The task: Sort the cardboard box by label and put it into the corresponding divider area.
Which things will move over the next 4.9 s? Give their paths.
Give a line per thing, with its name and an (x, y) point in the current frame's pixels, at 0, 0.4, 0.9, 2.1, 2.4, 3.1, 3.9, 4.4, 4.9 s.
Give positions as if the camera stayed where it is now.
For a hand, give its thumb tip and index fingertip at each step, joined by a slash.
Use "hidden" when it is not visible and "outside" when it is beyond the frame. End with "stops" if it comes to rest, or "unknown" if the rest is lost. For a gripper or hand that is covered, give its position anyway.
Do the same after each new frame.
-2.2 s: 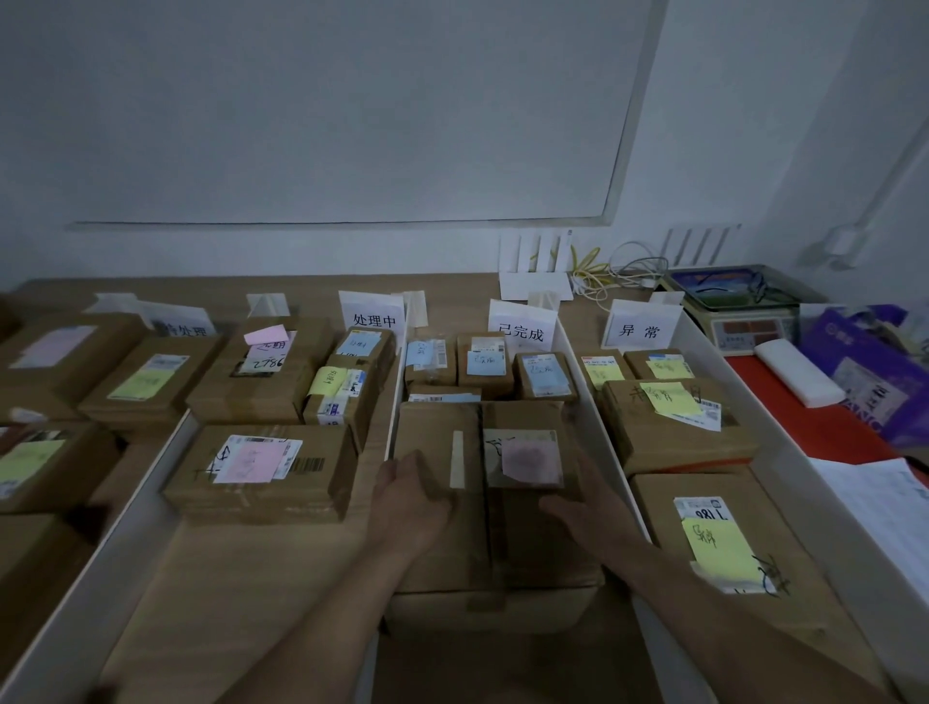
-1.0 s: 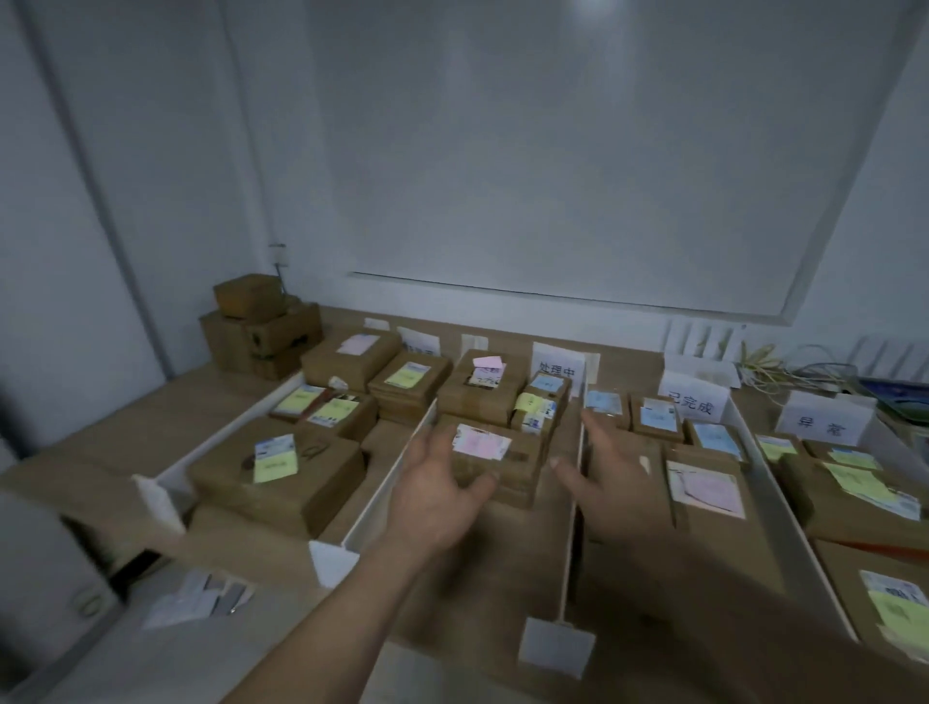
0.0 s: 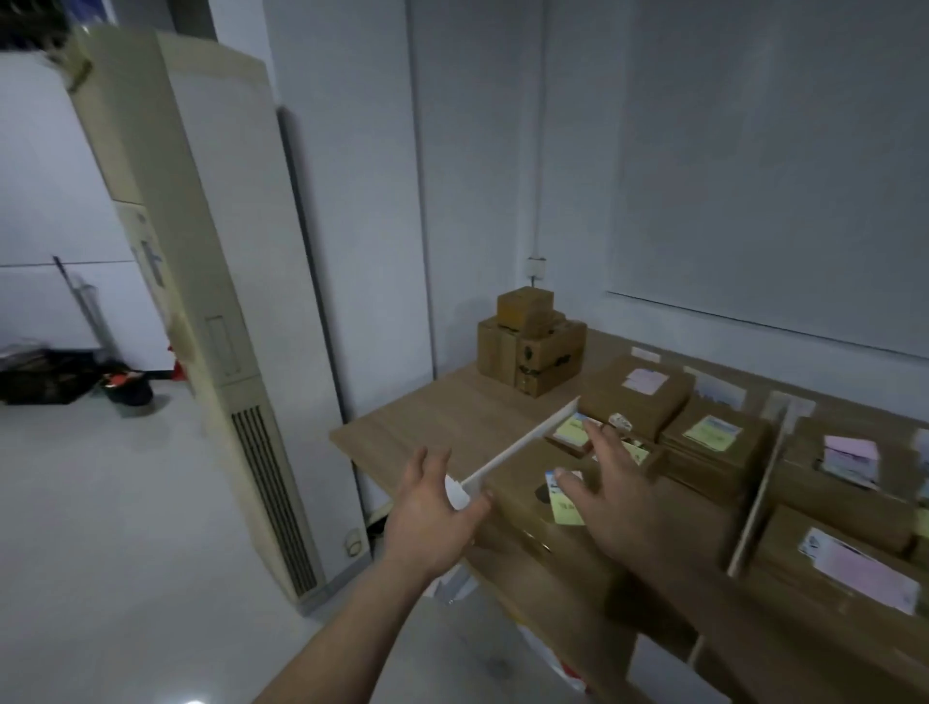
small cardboard box with yellow tape: (525, 309) (525, 309) (525, 309) (525, 309) (525, 309) (525, 309) (499, 343) (468, 393) (487, 405)
left hand: (489, 487)/(446, 440) (459, 410)/(422, 381) (430, 366)/(413, 342) (449, 300)/(441, 289) (473, 288)/(467, 296) (497, 288)/(501, 295) (470, 311)/(474, 317) (453, 374)/(457, 364) (455, 382)/(460, 374)
right hand: (554, 465)/(585, 416) (505, 395)/(528, 361) (459, 350)/(495, 332) (471, 290)/(495, 278) (490, 284)/(511, 276) (499, 290)/(514, 295) (498, 326)/(502, 328) (471, 367)/(465, 378) (491, 390)/(503, 391)

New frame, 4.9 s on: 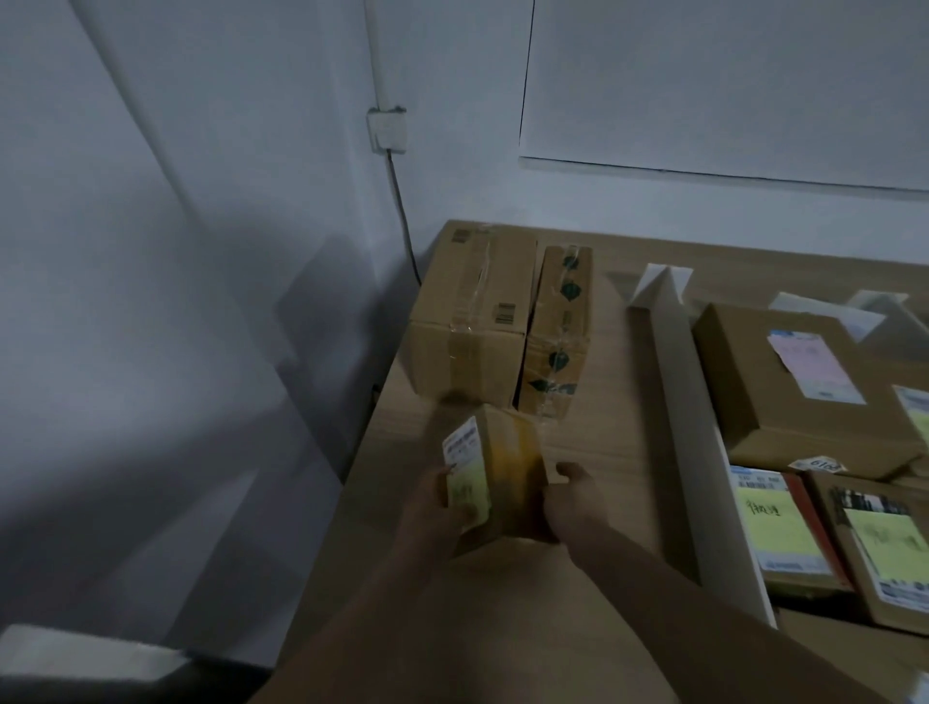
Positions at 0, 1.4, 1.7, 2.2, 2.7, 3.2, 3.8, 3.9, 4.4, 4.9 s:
small cardboard box with yellow tape: (498, 476) (540, 468) (646, 529) outside outside outside outside outside outside outside
left hand: (468, 514)/(459, 478) (493, 452)/(497, 463) (620, 513)/(607, 509) outside outside outside outside outside outside outside
right hand: (553, 490)/(555, 466) (597, 445)/(563, 470) (755, 512)/(678, 514) outside outside outside outside outside outside outside

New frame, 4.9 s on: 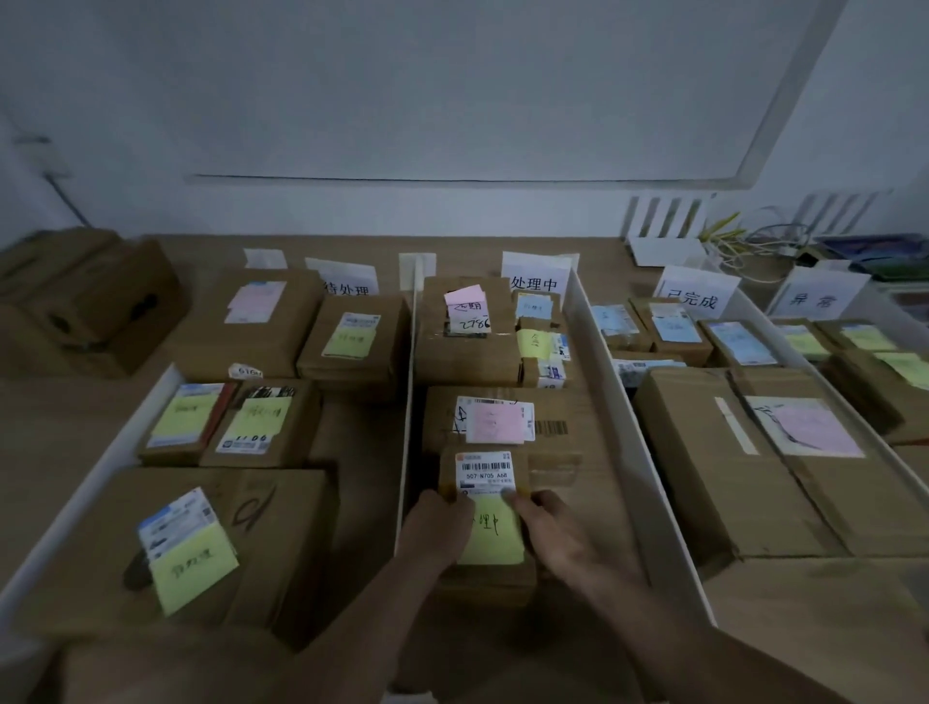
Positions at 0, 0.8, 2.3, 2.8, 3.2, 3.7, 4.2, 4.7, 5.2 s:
small cardboard box with yellow tape: (488, 520) (465, 514) (442, 528) (442, 528) (442, 528) hidden hidden hidden hidden
left hand: (465, 499)/(455, 509) (483, 506)/(448, 492) (36, 574)/(95, 550) outside outside outside outside outside outside
right hand: (508, 484)/(515, 496) (487, 518)/(480, 501) (332, 469)/(328, 465) outside/(8, 471) outside outside outside outside outside

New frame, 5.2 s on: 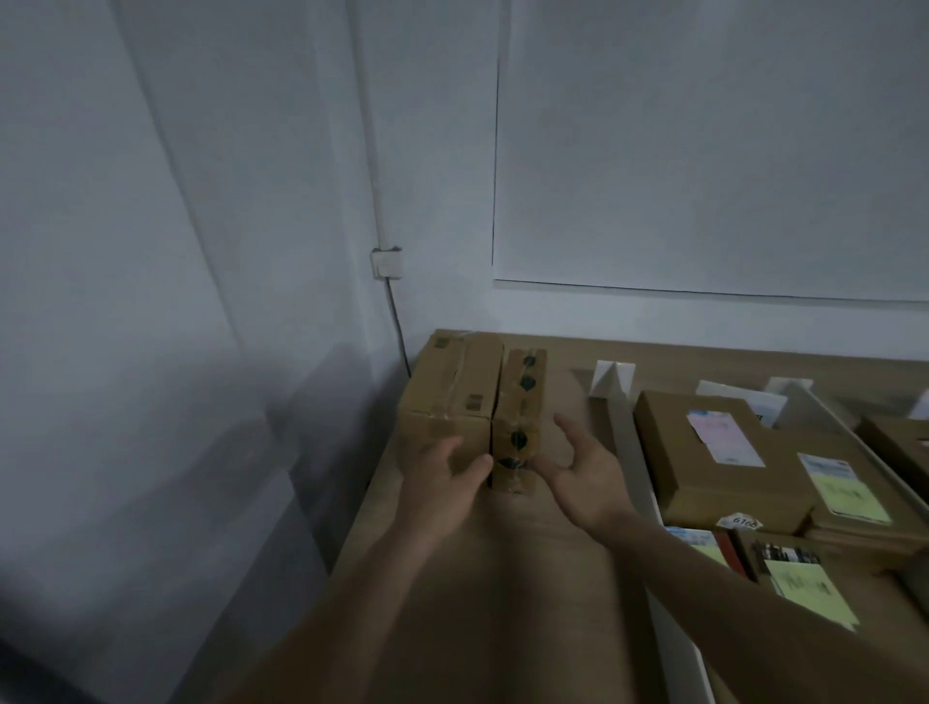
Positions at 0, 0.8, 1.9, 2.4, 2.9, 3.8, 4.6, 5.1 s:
flat cardboard box with leaf-print tape: (518, 414) (524, 406) (566, 459) (543, 540) (517, 608) (517, 620) (519, 615) (521, 567)
left hand: (489, 452)/(463, 430) (517, 445)/(512, 405) (535, 478)/(541, 462) (497, 546)/(484, 535) (481, 605)/(463, 601) (486, 553)/(468, 586) (473, 555)/(458, 578) (458, 531)/(463, 555)
right hand: (531, 449)/(552, 412) (517, 428)/(524, 399) (551, 472)/(606, 447) (567, 538)/(597, 533) (535, 630)/(545, 625) (517, 607)/(557, 606) (533, 591)/(547, 602) (575, 545)/(570, 558)

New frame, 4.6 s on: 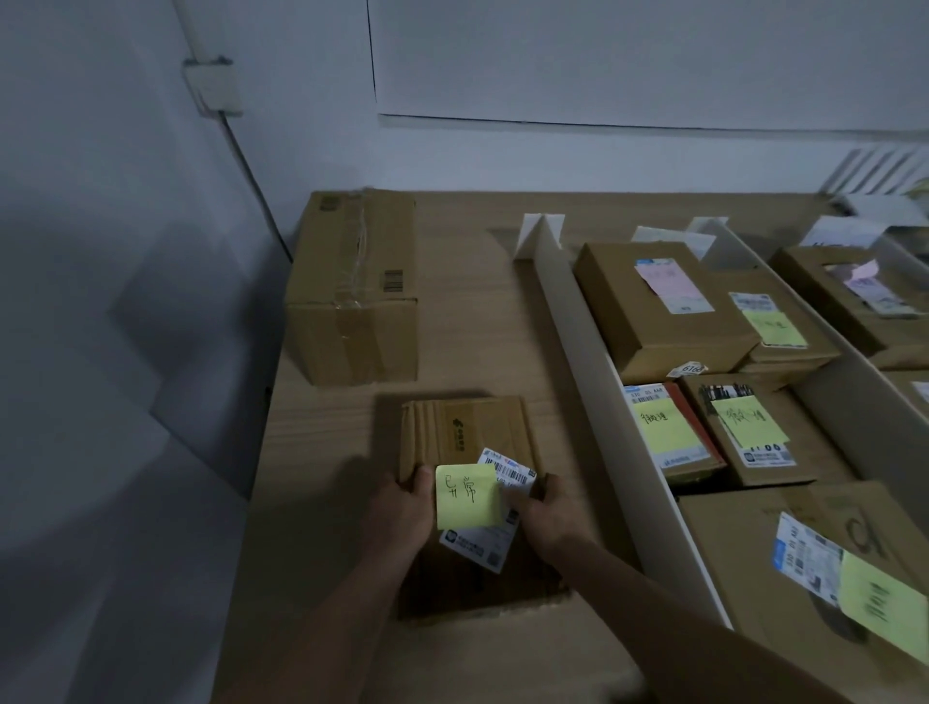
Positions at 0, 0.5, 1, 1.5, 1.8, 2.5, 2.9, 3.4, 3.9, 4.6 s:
flat cardboard box with leaf-print tape: (476, 501) (494, 478) (807, 543) outside outside outside outside outside outside outside
left hand: (426, 463)/(411, 489) (414, 452)/(424, 477) (684, 519)/(696, 538) outside outside outside outside outside outside outside
right hand: (503, 487)/(517, 492) (560, 438)/(545, 448) outside/(873, 480) outside outside outside outside outside outside outside

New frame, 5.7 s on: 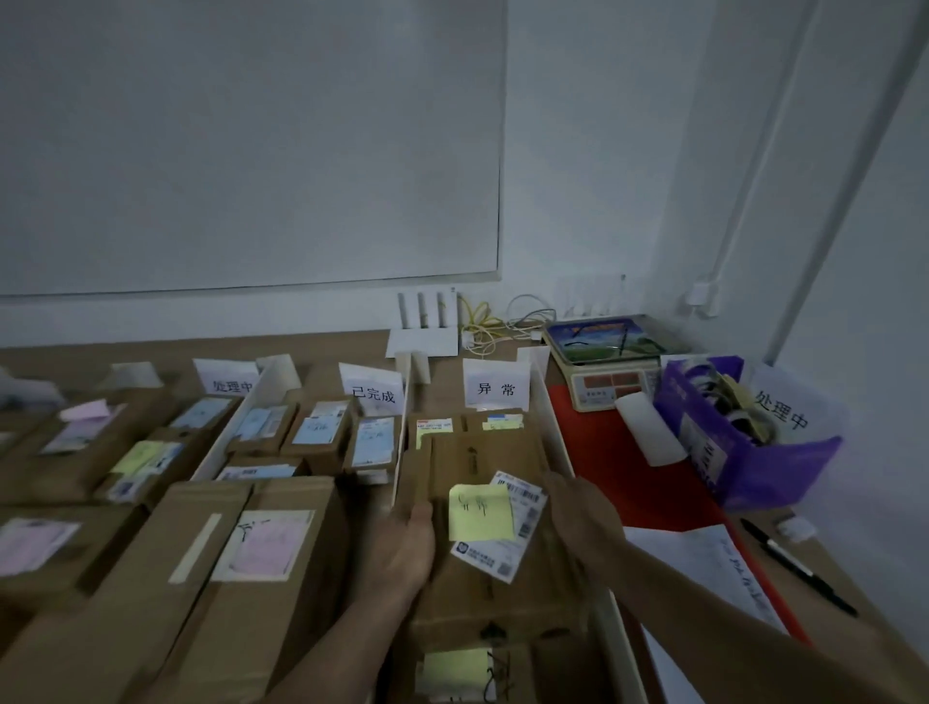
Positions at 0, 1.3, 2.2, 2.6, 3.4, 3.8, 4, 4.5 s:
flat cardboard box with leaf-print tape: (491, 534) (458, 414) (447, 464) (448, 465) (443, 490) (459, 625) (458, 673) (458, 651)
left hand: (426, 486)/(441, 507) (386, 379)/(404, 398) (393, 446)/(394, 443) (398, 445)/(394, 444) (382, 473)/(388, 471) (381, 615)/(373, 591) (378, 663)/(369, 632) (379, 643)/(384, 619)
right hand: (549, 478)/(551, 505) (521, 352)/(518, 383) (494, 445)/(492, 453) (492, 442)/(489, 456) (500, 461)/(502, 467) (516, 574)/(519, 585) (520, 614)/(525, 619) (519, 612)/(524, 616)

